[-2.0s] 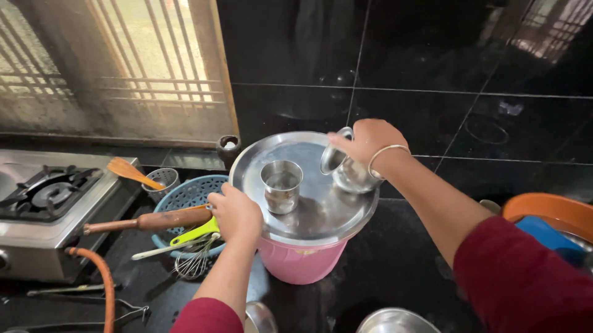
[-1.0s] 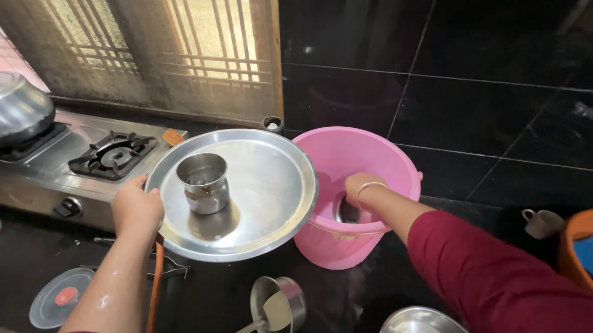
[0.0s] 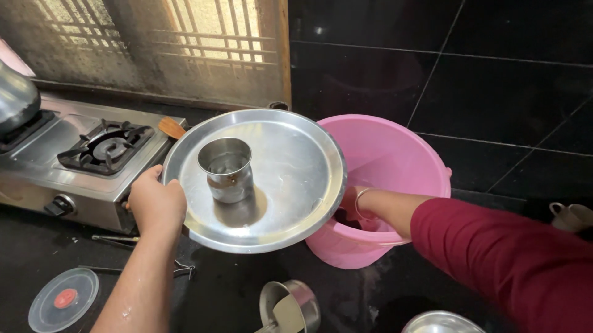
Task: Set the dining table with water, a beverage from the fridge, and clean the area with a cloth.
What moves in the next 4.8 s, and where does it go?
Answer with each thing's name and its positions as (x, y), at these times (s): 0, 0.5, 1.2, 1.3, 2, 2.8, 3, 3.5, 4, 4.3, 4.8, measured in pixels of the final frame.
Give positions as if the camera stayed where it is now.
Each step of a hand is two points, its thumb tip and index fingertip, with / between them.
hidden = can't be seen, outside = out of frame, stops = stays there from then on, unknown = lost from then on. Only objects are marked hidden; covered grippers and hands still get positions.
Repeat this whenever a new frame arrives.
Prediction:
round steel water pot: (347, 216) (344, 215) (390, 161) (407, 146) (435, 161) (339, 266) outside hidden hidden hidden hidden
large round steel plate lid: (254, 180) (261, 174) (242, 173) (250, 173) (345, 169) (374, 177) (374, 177) hidden hidden hidden hidden
small steel tumbler: (226, 170) (236, 166) (218, 164) (227, 165) (334, 162) (352, 167) (352, 167) hidden hidden hidden hidden
left hand: (171, 184)/(158, 167) (184, 181)/(171, 171) (166, 178)/(156, 169) (178, 182)/(165, 171) (285, 173)/(269, 168) (241, 229)/(313, 212) outside/(215, 293) unknown
right hand: (344, 217)/(327, 213) (340, 208)/(345, 210) (416, 142)/(425, 150) (437, 129)/(449, 139) (481, 144)/(489, 159) (376, 228)/(392, 250) (285, 296)/(303, 319) unknown

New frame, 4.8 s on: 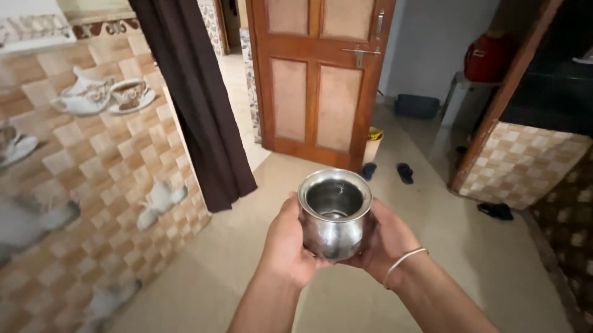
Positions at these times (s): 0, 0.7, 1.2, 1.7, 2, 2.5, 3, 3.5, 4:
round steel water pot: (334, 215) (290, 100) (272, 72) (253, 50) (238, 43) (198, 41) (169, 34) (144, 28) (121, 25)
left hand: (291, 192)/(316, 191) (273, 86)/(280, 90) (259, 60)/(264, 64) (243, 43)/(248, 46) (227, 38)/(232, 39) (189, 36)/(191, 35) (159, 31)/(162, 30) (135, 24)/(138, 25) (113, 21)/(116, 23)
right hand: (362, 194)/(336, 200) (301, 85)/(298, 89) (283, 63)/(277, 70) (262, 43)/(257, 46) (244, 36)/(241, 37) (204, 36)/(202, 38) (175, 29)/(173, 31) (147, 23)/(145, 25) (125, 22)/(122, 22)

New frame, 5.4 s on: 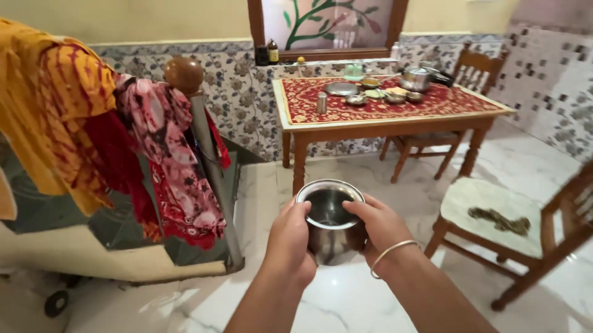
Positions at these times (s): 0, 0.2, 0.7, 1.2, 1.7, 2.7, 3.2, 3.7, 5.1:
round steel water pot: (331, 221) (326, 169) (308, 122) (309, 95) (308, 88) (307, 94) (314, 91) (313, 88) hidden
left hand: (305, 199)/(316, 186) (304, 160)/(314, 151) (300, 112)/(302, 109) (299, 81)/(305, 84) (298, 79)/(303, 81) (298, 83)/(304, 85) (304, 78)/(311, 81) (304, 77)/(304, 87) (238, 59)/(215, 60)
right hand: (348, 203)/(343, 200) (338, 152)/(334, 150) (315, 115)/(313, 111) (316, 89)/(314, 86) (314, 81)/(310, 81) (313, 91)/(310, 92) (320, 89)/(317, 89) (322, 87)/(321, 90) (242, 52)/(219, 56)

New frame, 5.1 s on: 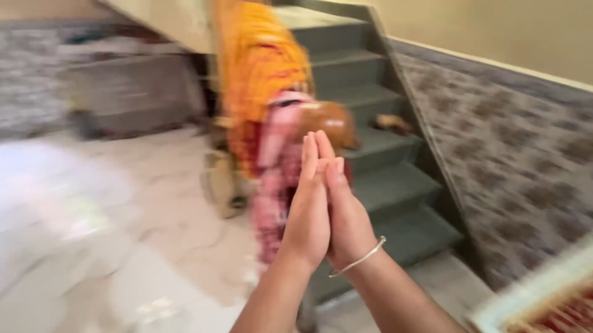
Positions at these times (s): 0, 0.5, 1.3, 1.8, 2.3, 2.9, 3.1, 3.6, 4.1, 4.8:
left hand: (319, 166)/(310, 138) outside unknown
right hand: (340, 160)/(317, 136) outside unknown

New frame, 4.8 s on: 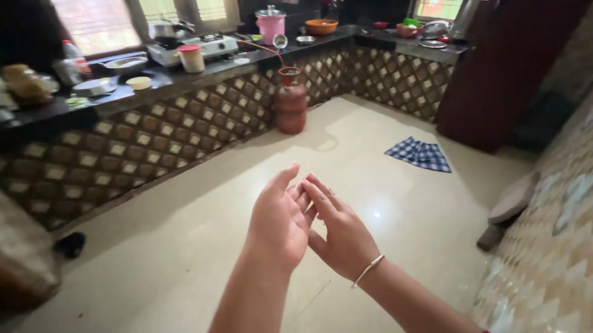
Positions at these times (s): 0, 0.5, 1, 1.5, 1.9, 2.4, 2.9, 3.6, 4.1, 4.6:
maroon refrigerator door: (505, 74) (505, 74) (505, 74) (505, 74) (505, 74) (505, 74) (505, 74) (539, 38) (534, 37) (522, 40)
left hand: (289, 168)/(299, 166) (349, 67)/(360, 85) (381, 35)/(396, 42) (389, 19)/(401, 25) (408, 12)/(417, 20) (439, 14)/(445, 20) outside/(473, 4) (500, 7)/(495, 4) (495, 15)/(494, 7) (491, 17)/(489, 11)
right hand: (304, 231)/(308, 181) (352, 118)/(358, 122) (398, 72)/(395, 73) (400, 51)/(400, 52) (412, 54)/(414, 54) (458, 31)/(459, 35) (492, 6)/(503, 3) (506, 1)/(505, 8) outside/(504, 8) (509, 3)/(507, 12)

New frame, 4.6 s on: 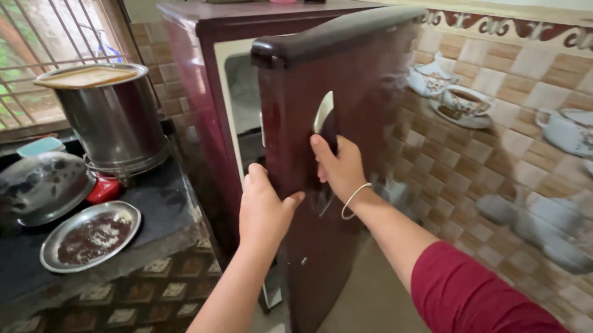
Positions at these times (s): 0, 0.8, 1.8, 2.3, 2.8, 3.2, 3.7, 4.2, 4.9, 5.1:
maroon refrigerator door: (334, 171) (460, 206) (351, 230) stops
yellow drink bottle with orange cap: hidden hidden (316, 226) (316, 226) (316, 226) (316, 226) (316, 226) (312, 230) (303, 238) (307, 238)
left hand: (301, 196)/(266, 176) (418, 221)/(405, 225) (296, 217)/(293, 220) (286, 215)/(285, 215) (302, 229)/(303, 231) (307, 233)/(307, 236) (310, 250)/(309, 250) (298, 249)/(293, 246) (307, 249)/(292, 234) (307, 246)/(294, 236)
right hand: (315, 138)/(321, 159) (546, 165)/(516, 164) (421, 271)/(416, 277) (376, 229)/(376, 233) (370, 210)/(370, 215) (345, 219)/(346, 224) (325, 244)/(331, 238) (314, 229)/(316, 228) (305, 233)/(310, 229) (305, 234)/(312, 226)

